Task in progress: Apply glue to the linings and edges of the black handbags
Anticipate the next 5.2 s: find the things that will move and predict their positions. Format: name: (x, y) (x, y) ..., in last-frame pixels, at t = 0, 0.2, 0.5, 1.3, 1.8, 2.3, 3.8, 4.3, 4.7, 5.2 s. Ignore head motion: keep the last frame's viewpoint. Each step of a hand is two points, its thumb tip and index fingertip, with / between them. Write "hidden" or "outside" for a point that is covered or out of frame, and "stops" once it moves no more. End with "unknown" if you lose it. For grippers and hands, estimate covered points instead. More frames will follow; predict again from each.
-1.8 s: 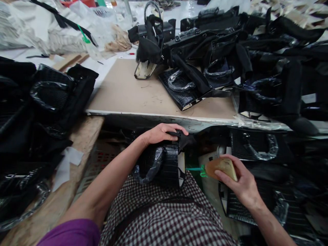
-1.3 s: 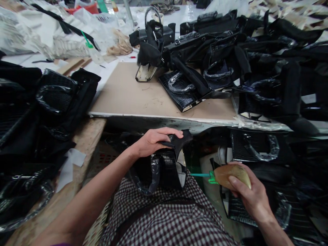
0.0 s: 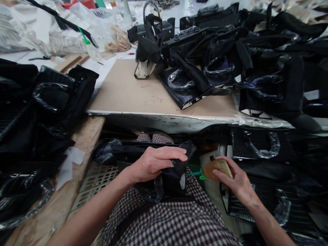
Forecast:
amber glue bottle with green nozzle: (216, 170) (216, 169) (216, 175) (217, 178) (219, 177) (218, 180) hidden hidden hidden (220, 110)
black handbag with wrapped handles: (151, 171) (152, 172) (152, 174) (150, 178) (148, 178) (148, 177) (144, 174) (155, 168) (151, 176) (133, 183)
left hand: (174, 166)/(181, 171) (174, 167)/(183, 171) (173, 171)/(183, 174) (170, 174)/(179, 179) (170, 174)/(179, 176) (167, 172)/(177, 175) (169, 172)/(175, 179) (182, 165)/(192, 170) (169, 168)/(177, 168) (160, 169)/(168, 173)
right hand: (214, 169)/(217, 161) (215, 169)/(218, 161) (215, 176)/(216, 165) (215, 180)/(217, 168) (217, 179)/(221, 168) (217, 181)/(218, 169) unknown

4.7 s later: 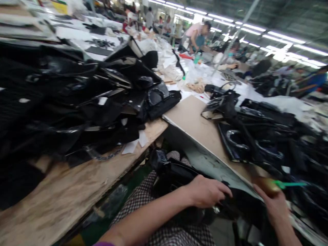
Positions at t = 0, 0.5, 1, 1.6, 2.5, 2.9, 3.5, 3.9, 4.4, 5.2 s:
black handbag with wrapped handles: (192, 195) (200, 191) (211, 195) (206, 193) (195, 198) (199, 191) (201, 189) (205, 191) (205, 187) (212, 191)
left hand: (218, 199)/(225, 206) (227, 197)/(232, 204) (235, 201)/(230, 202) (230, 199)/(229, 202) (225, 199)/(227, 200) (227, 196)/(228, 198) (227, 194)/(226, 197) (227, 193)/(227, 197) (220, 183)/(223, 188) (225, 189)/(225, 193)

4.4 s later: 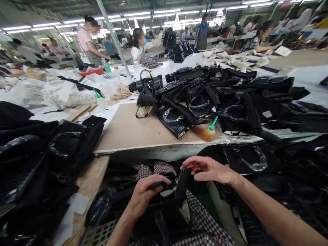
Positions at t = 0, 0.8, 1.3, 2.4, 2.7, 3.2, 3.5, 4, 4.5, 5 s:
black handbag with wrapped handles: (149, 208) (152, 210) (150, 210) (150, 209) (152, 208) (150, 206) (149, 204) (147, 201) (145, 204) (144, 208)
left hand: (164, 186)/(169, 187) (167, 189)/(173, 190) (165, 189)/(171, 190) (162, 183)/(166, 180) (163, 183)/(167, 181) (162, 184)/(166, 182) (159, 183)/(162, 182) (170, 201)/(169, 179) (175, 182)/(173, 182) (181, 191)/(180, 188)
right hand: (194, 178)/(184, 166) (183, 174)/(184, 176) (179, 167)/(175, 167) (186, 162)/(181, 161) (182, 183)/(179, 170) (179, 163)/(176, 167) (184, 173)/(177, 168) (179, 175)/(180, 169) (178, 172)/(175, 172) (185, 175)/(185, 178)

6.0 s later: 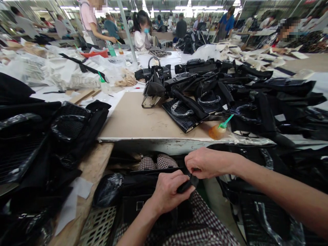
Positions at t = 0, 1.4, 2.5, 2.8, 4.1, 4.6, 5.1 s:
black handbag with wrapped handles: (153, 198) (151, 196) (153, 197) (154, 196) (157, 198) (164, 203) (167, 195)
left hand: (191, 186)/(190, 183) (188, 182)/(186, 182) (190, 183)/(188, 181) (190, 184)/(188, 182) (181, 184)/(179, 179) (197, 178)/(192, 178) (196, 176)/(193, 179)
right hand: (196, 171)/(196, 176) (195, 163)/(196, 167) (192, 171)/(194, 175) (191, 172)/(193, 176) (197, 166)/(192, 161) (201, 173)/(196, 171) (201, 171)/(200, 165)

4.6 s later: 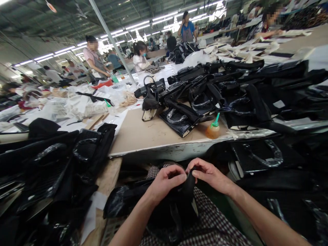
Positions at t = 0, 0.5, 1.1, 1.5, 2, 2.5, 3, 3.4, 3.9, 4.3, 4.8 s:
black handbag with wrapped handles: (161, 204) (165, 197) (156, 197) stops
left hand: (188, 178)/(187, 179) (190, 176)/(189, 180) (195, 182)/(196, 190) (197, 186)/(198, 193) (198, 187)/(201, 194) (197, 183)/(199, 190) (200, 184)/(202, 191) stops
right hand: (193, 173)/(191, 172) (196, 171)/(195, 166) (200, 184)/(201, 189) (206, 190)/(205, 193) (204, 188)/(203, 188) (206, 187)/(207, 188) (201, 189)/(204, 193) (209, 191)/(207, 198) (206, 187)/(206, 193) (206, 188)/(204, 196) (208, 188)/(208, 192)

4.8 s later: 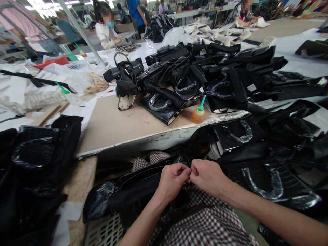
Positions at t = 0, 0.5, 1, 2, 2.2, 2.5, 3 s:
black handbag with wrapped handles: (143, 195) (145, 192) (145, 191) (148, 192) (148, 192) (148, 191) (151, 191)
left hand: (189, 170)/(192, 177) (186, 170)/(188, 175) (184, 167)/(184, 170) (182, 165)/(184, 167) (180, 163)/(183, 169) (173, 155)/(182, 164) (158, 183)/(161, 171)
right hand: (195, 173)/(195, 176) (195, 172)/(195, 173) (194, 167)/(189, 165) (178, 161)/(182, 161) (176, 160)/(182, 162) (182, 140)/(178, 158) (177, 150)/(176, 151)

